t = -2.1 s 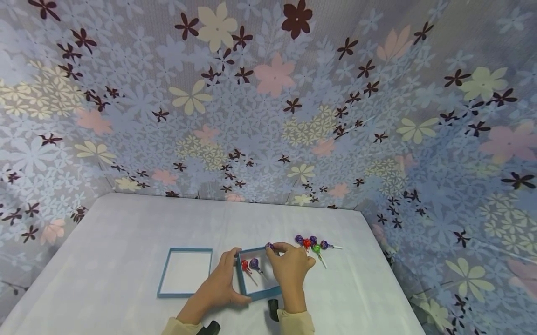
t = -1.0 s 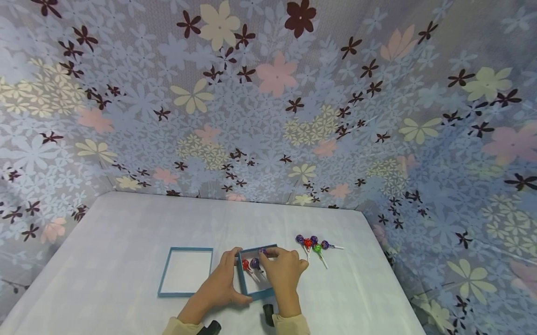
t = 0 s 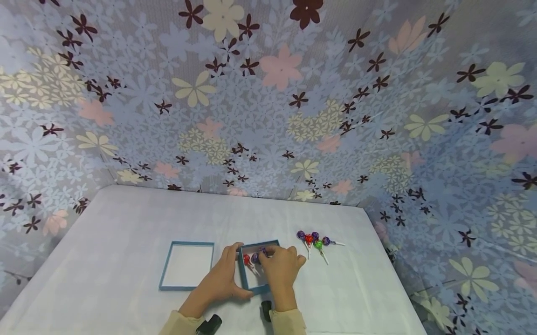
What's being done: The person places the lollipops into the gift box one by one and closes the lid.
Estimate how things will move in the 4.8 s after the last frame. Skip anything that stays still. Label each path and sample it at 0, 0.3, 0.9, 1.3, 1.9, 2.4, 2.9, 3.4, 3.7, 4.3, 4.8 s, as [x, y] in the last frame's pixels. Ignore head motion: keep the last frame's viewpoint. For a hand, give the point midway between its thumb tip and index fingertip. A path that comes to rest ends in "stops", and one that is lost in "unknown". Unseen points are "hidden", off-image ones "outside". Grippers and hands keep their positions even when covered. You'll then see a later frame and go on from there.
right hand: [270, 250] [270, 250] [270, 251] [271, 251] [271, 252] [271, 253] [271, 252] [272, 249] [274, 244] [295, 236] [317, 239]

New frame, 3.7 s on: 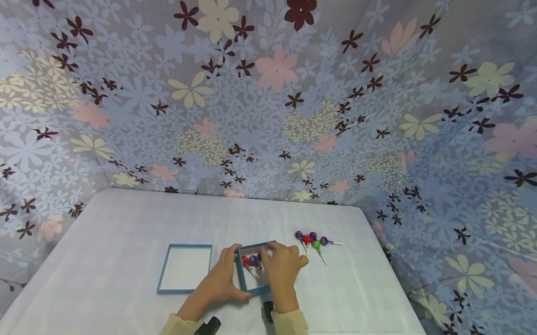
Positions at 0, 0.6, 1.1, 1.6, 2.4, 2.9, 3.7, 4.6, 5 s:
right hand: [272, 245] [292, 236] [314, 239] [322, 241] [324, 240] [326, 239] stops

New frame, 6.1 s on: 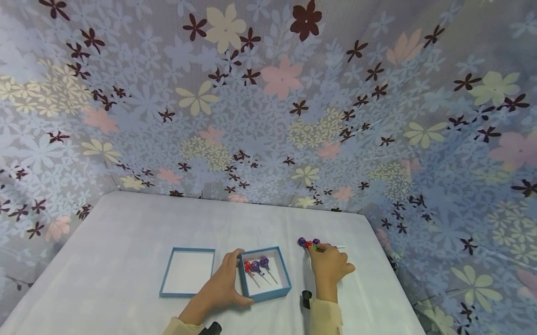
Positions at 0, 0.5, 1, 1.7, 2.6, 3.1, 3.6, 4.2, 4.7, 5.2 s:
green lollipop: [317, 248] [313, 246] [304, 243] [294, 247] [279, 249] [275, 255] [273, 257] stops
right hand: [321, 245] [315, 245] [309, 240] [299, 244] [284, 248] [279, 252] [278, 254] stops

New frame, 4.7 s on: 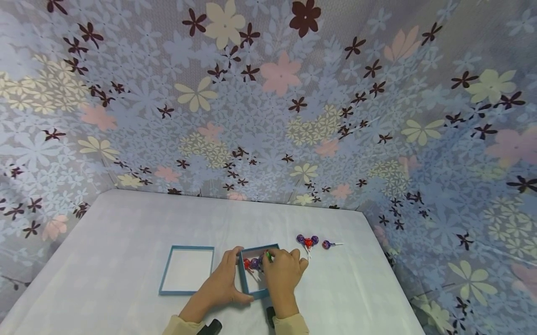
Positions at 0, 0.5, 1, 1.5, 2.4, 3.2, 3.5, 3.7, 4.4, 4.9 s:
right hand: [274, 251] [273, 250] [274, 250] [275, 250] [275, 250] [281, 242] [285, 241] [288, 240] [301, 237] [305, 235]

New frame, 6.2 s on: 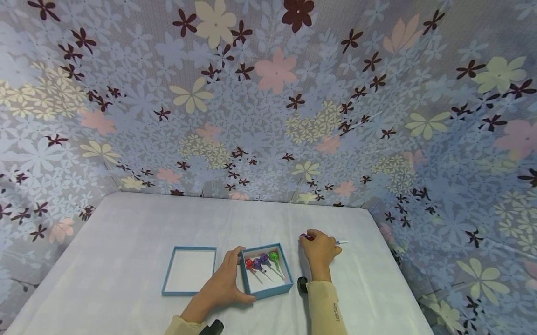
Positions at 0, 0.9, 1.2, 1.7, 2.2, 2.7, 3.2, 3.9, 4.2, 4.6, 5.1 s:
purple lollipop: [304, 236] [303, 236] [303, 236] [303, 236] [301, 236] [297, 238] [297, 239] [294, 239] [291, 237] [284, 241] [276, 244]
right hand: [312, 232] [310, 234] [311, 233] [310, 233] [308, 232] [304, 234] [305, 236] [301, 235] [298, 236] [292, 238] [284, 241]

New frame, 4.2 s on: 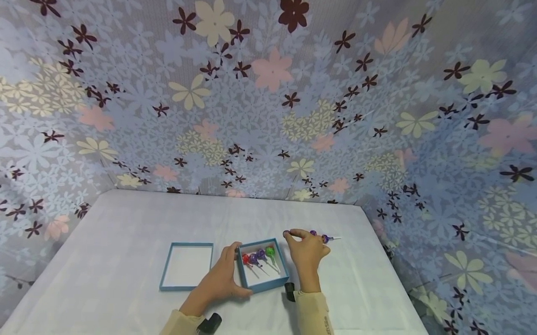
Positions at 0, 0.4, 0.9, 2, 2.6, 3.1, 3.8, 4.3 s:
purple lollipop: [286, 233] [280, 236] [272, 238] [266, 247] [265, 250] [264, 250] [263, 254] [265, 259]
right hand: [294, 231] [288, 233] [280, 236] [273, 244] [273, 246] [272, 248] [273, 251] [275, 246]

